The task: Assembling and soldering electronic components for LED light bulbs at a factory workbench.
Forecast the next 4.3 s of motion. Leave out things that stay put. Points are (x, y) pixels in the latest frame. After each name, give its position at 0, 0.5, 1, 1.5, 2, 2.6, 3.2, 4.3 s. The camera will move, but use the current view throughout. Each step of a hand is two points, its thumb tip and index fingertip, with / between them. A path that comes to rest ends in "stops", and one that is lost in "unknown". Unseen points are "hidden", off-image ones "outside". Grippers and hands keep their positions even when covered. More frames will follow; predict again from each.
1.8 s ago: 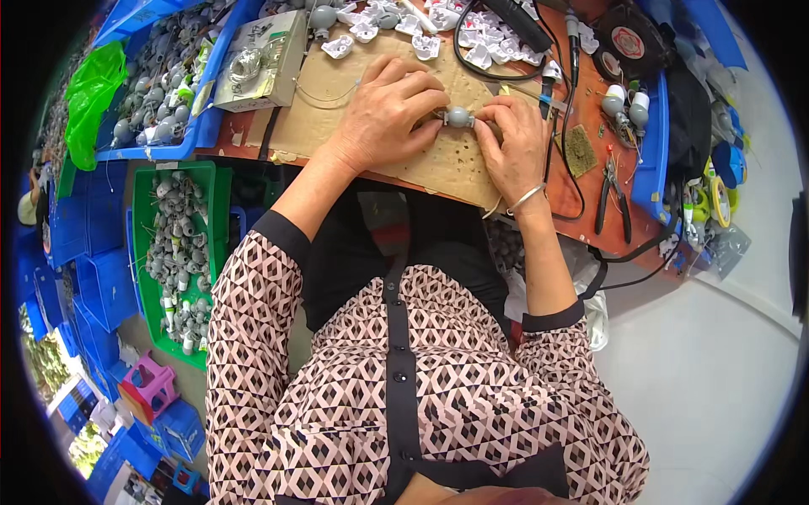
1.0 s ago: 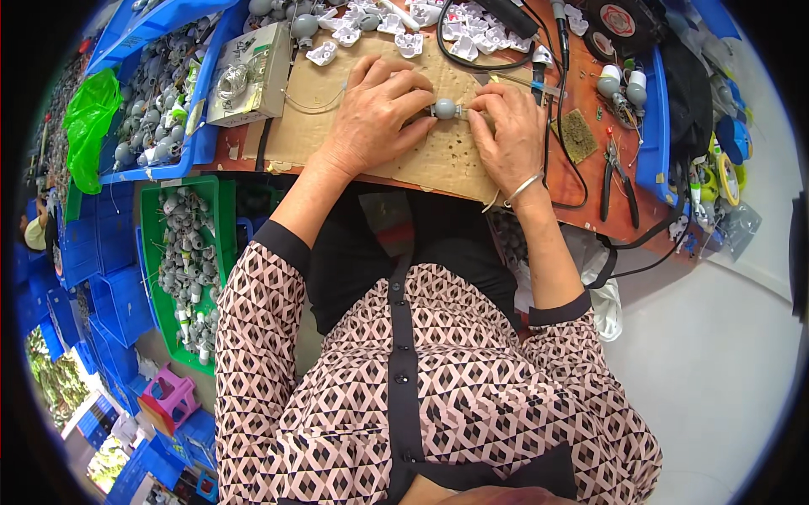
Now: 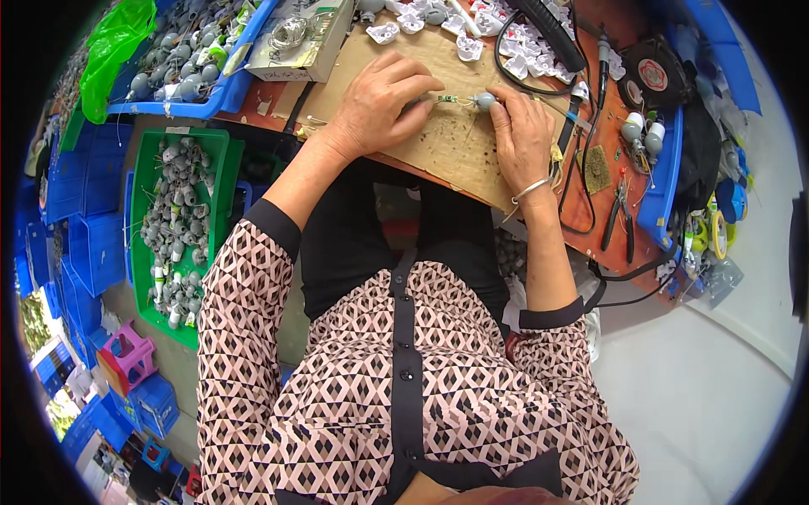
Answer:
grey bulb housing: (484, 101) (475, 111) (474, 128) (471, 134) (475, 134) (414, 114) hidden hidden
small green circuit board: (446, 98) (445, 107) (448, 118) (437, 122) hidden hidden hidden hidden
left hand: (432, 103)/(445, 86) (439, 107)/(438, 96) (443, 115)/(440, 106) (435, 125)/(440, 110) (435, 130)/(438, 118) (410, 84)/(415, 59) (435, 92)/(438, 70) (433, 100)/(428, 90)
right hand: (495, 108)/(497, 91) (475, 114)/(481, 94) (467, 125)/(471, 120) (459, 130)/(464, 127) (460, 128)/(467, 127) (431, 130)/(440, 98) unknown

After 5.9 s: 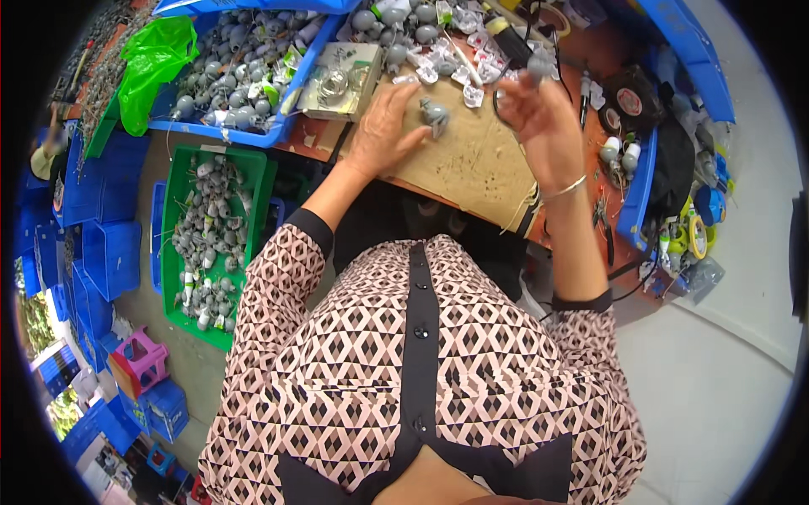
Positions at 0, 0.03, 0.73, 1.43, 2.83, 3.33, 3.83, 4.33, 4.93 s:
small green circuit board: hidden hidden hidden hidden (460, 154) (450, 157) (440, 160) stops
large grey bulb housing with wire: (434, 114) (434, 114) (405, 100) hidden (365, 128) stops
small grey bulb housing with wire: (540, 66) (532, 83) (504, 129) (421, 120) stops
soldering iron: (585, 95) (585, 95) (585, 95) (603, 97) (481, 117) (500, 126) (521, 177) (505, 183) (505, 180)
left hand: (433, 128)/(424, 83) (430, 129)/(423, 85) (418, 121)/(435, 103) (441, 157)/(452, 124) (453, 161)/(451, 155) (461, 167)/(460, 163) (436, 164)/(433, 163) (436, 163)/(437, 163) (438, 163)/(441, 160)
right hand: (555, 74)/(528, 68) (548, 96)/(524, 91) (507, 139)/(496, 142) (607, 114)/(598, 98) (496, 163)/(481, 158) (503, 175)/(498, 167) (568, 204)/(561, 194) (540, 201)/(537, 191) (541, 195)/(536, 188)

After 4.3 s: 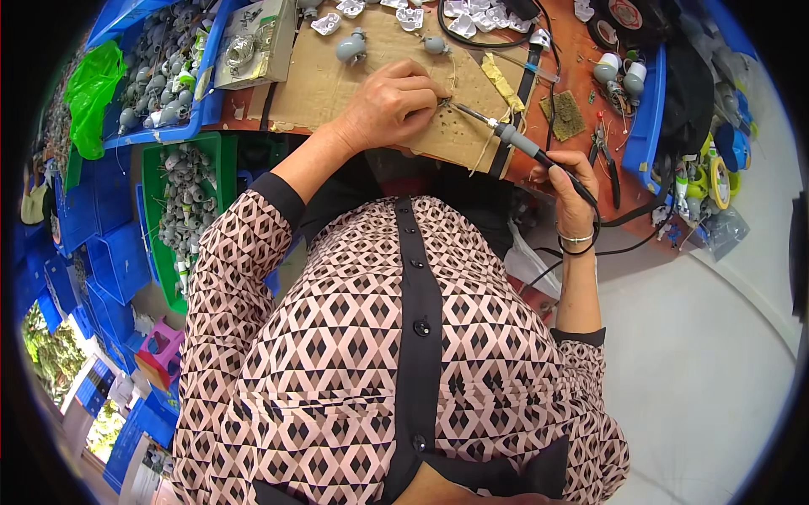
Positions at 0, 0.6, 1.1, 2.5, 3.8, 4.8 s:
soldering iron: (518, 140) (517, 137) (520, 137) (529, 137) (526, 131) (532, 126)
right hand: (558, 169)/(553, 156) (558, 163)/(551, 152) (562, 164)/(554, 153) (574, 160)/(561, 148) (575, 147)/(559, 141) (580, 134)/(564, 133)

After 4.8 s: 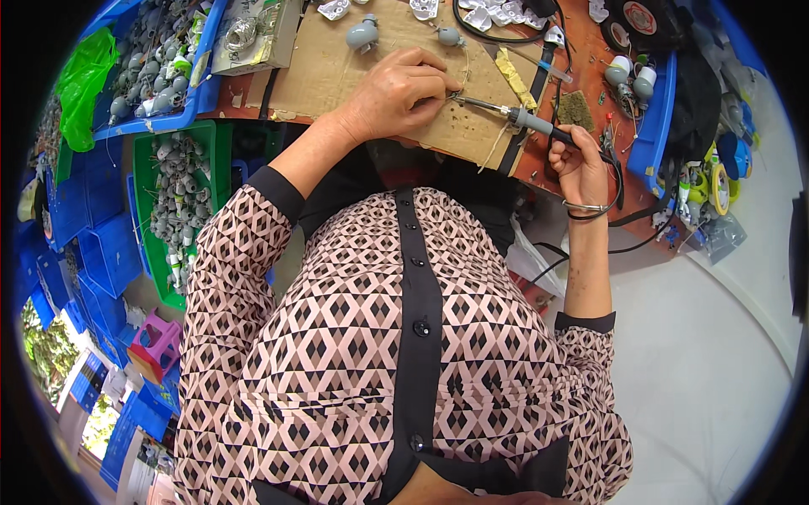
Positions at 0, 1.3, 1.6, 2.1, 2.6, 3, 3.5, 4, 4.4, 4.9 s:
left hand: (442, 98)/(440, 99) (441, 97)/(446, 93) (445, 97)/(454, 92) (445, 94)/(454, 90) (447, 94)/(461, 87) (445, 94)/(454, 89) (443, 95)/(441, 95) (441, 97)/(437, 97) stops
right hand: (583, 130)/(566, 128) (583, 130)/(565, 128) (585, 139)/(564, 134) (582, 136)/(560, 131) (585, 138)/(565, 132) (584, 137)/(564, 131) (582, 135)/(562, 131) (584, 137)/(564, 133) (580, 146)/(559, 140) (575, 147)/(554, 141)

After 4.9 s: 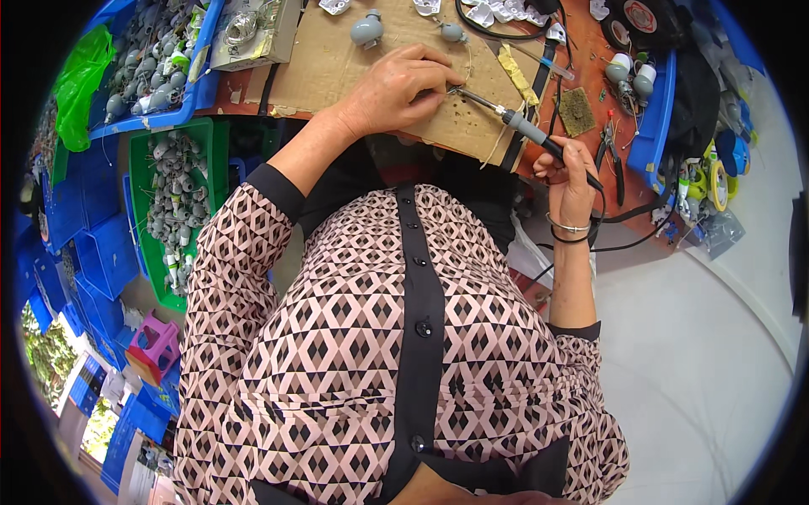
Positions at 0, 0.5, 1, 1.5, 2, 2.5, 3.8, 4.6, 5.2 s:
large grey bulb housing with wire: (367, 30) (367, 30) (367, 30) (367, 30) (367, 30) (367, 30) (676, 158) hidden hidden
small grey bulb housing with wire: (451, 33) (451, 33) (451, 33) (451, 33) (451, 33) (451, 33) (451, 33) (451, 33) (456, 17)
soldering iron: (527, 129) (523, 132) (530, 134) (521, 135) (584, 123) (643, 37) hidden (645, 18) (645, 18)
left hand: (439, 92)/(436, 94) (440, 93)/(436, 93) (439, 95)/(436, 94) (439, 99)/(434, 99) (443, 100)/(439, 97) (424, 56)/(425, 49) (441, 25)/(445, 10) (383, 50)/(380, 39) (425, 50)/(428, 28)
right hand: (578, 148)/(557, 141) (572, 157)/(554, 148) (579, 160)/(561, 149) (570, 163)/(555, 152) (621, 161)/(606, 141) (614, 46)/(624, 31) (666, 172)/(675, 152) (591, 145)/(595, 129) (466, 18)/(470, 23)

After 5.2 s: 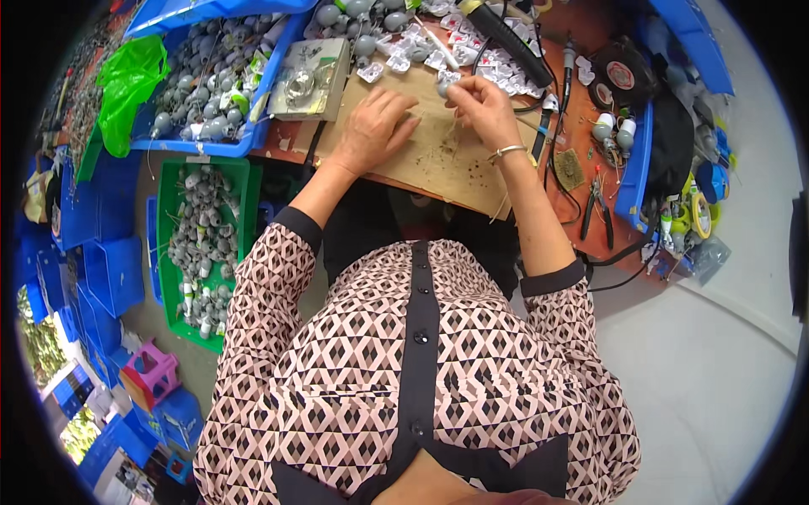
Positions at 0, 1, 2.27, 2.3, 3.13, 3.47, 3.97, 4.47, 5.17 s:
small green circuit board: hidden (423, 148) (444, 145) (444, 144) (454, 145) (455, 143) hidden hidden (455, 141)
small grey bulb housing with wire: (447, 86) (421, 99) stops
soldering iron: (568, 68) (577, 88) (472, 179) (469, 180) (481, 181) (478, 181) (477, 181) (475, 180) (481, 175)
left hand: (421, 122)/(422, 104) (413, 141)/(427, 134) (440, 147)/(436, 140) (440, 147)/(435, 139) (450, 147)/(449, 141) (451, 147)/(450, 140) unknown
right hand: (450, 92)/(454, 95) (580, 105)/(570, 92) (494, 215)/(500, 201) (489, 217)/(495, 202) (484, 224)/(490, 206) (480, 224)/(486, 206) (480, 225)/(486, 207) (480, 224)/(486, 206) (488, 221)/(495, 203)

